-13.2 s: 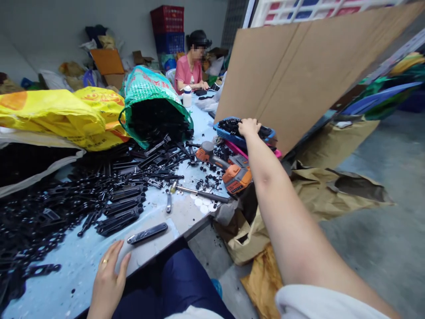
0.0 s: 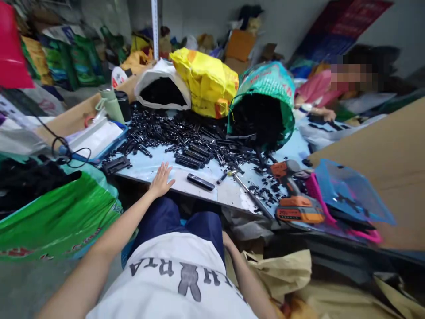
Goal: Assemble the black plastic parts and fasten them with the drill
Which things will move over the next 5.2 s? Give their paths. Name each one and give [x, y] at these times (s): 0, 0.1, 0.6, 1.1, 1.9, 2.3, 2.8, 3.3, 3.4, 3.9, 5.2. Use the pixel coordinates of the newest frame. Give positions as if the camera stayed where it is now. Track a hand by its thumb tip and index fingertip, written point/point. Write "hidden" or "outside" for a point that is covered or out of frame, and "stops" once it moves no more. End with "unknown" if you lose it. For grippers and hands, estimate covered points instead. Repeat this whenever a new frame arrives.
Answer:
black plastic stand base: [200, 183] [200, 183] [198, 180] [189, 180] [201, 183] [201, 172] [200, 178] [193, 180] [192, 179] [187, 181] [193, 178]
short black plastic support piece: hidden hidden hidden hidden [195, 168] [198, 163] [192, 167] hidden hidden hidden [185, 184]
long black plastic stand arm: hidden hidden hidden hidden hidden hidden hidden [259, 135] [243, 139] [218, 164] [216, 162]
left hand: [175, 181]/[173, 168] [170, 176]/[167, 165] [163, 167]/[161, 160] [155, 153]/[150, 150] [192, 171]/[193, 167] [196, 168]/[198, 161] [193, 170]/[197, 160] [193, 178]/[198, 175] [195, 180]/[199, 175] [203, 190]/[202, 178] [187, 135]/[188, 136]
right hand: [213, 225]/[212, 226] [220, 228]/[222, 235] [203, 185]/[205, 181] [189, 183]/[187, 175] [200, 168]/[197, 165] [201, 170]/[200, 159] [206, 165]/[206, 155] [255, 150]/[259, 150] [238, 157]/[240, 156] [209, 187]/[212, 187] [217, 180]/[216, 176]

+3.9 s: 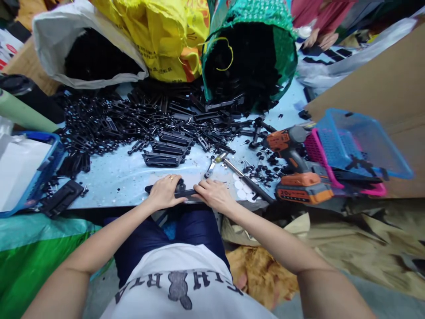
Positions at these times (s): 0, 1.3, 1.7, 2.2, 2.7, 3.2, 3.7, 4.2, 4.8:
black plastic stand base: [166, 189] [171, 185] [171, 185] [170, 185] [171, 186] [169, 185] [160, 190] [161, 190] [184, 196]
long black plastic stand arm: [190, 192] [185, 191] [190, 200] [190, 200] [190, 200] [192, 199] [184, 204] [186, 206] [189, 213]
left hand: [187, 199]/[183, 182] [150, 125]/[152, 124] [144, 155]/[147, 153] [149, 185]/[153, 184] [152, 188]/[158, 182] [158, 191]/[159, 186] [165, 195]/[162, 200] [165, 196]/[162, 194] [188, 212]/[180, 189]
right hand: [194, 194]/[198, 190] [202, 180]/[200, 172] [219, 128]/[219, 128] [213, 134]/[212, 132] [190, 180]/[187, 179] [190, 194]/[185, 182] [157, 195]/[149, 184] [168, 202]/[165, 185] [198, 193]/[209, 191]

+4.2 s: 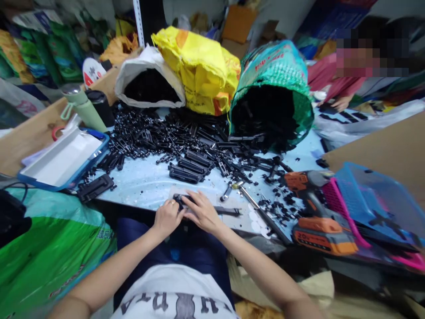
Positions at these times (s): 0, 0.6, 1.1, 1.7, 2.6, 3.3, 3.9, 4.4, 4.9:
black plastic stand base: [182, 200] [201, 212] [204, 269] [181, 191] [189, 180] stops
long black plastic stand arm: [222, 211] [216, 222] [243, 270] hidden hidden hidden hidden hidden hidden
black plastic stand base: hidden hidden hidden hidden hidden [208, 206] [200, 202] [201, 194] [198, 206]
short black plastic support piece: hidden hidden hidden hidden hidden [180, 197] [190, 190] [196, 186] [184, 187]
left hand: [184, 207]/[180, 205] [203, 228]/[199, 204] [199, 247]/[200, 250] [191, 200]/[195, 192] [155, 140]/[147, 143] [178, 172]/[177, 165] [189, 194]/[191, 183] [192, 192]/[197, 182] [195, 202]/[203, 199]
right hand: [188, 213]/[187, 197] [215, 212]/[225, 214] [234, 252]/[224, 254] [194, 179]/[194, 160] [193, 128]/[198, 130] [211, 212]/[213, 202] [200, 193]/[195, 181] [196, 200]/[197, 182] [231, 177]/[235, 166]

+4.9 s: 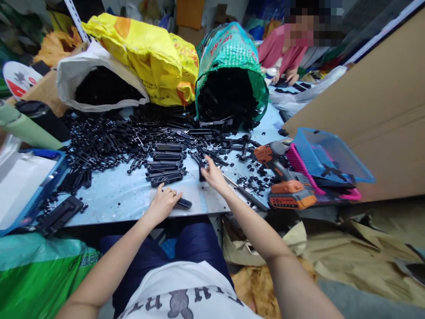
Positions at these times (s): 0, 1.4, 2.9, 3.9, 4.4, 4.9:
black plastic stand base: [179, 201] [162, 196] [165, 194] stops
short black plastic support piece: [161, 187] hidden [155, 209] stops
long black plastic stand arm: [201, 167] [202, 192] [185, 199] [188, 203] stops
left hand: [175, 198]/[183, 193] [178, 196]/[180, 188] [132, 156]/[136, 154] [145, 192]/[147, 189] [150, 196]/[153, 189] [147, 199]/[154, 191]
right hand: [205, 164]/[207, 152] [200, 196]/[204, 189] [189, 202]/[192, 197] [215, 154]/[215, 148] [198, 165]/[198, 164] [182, 192]/[181, 192]

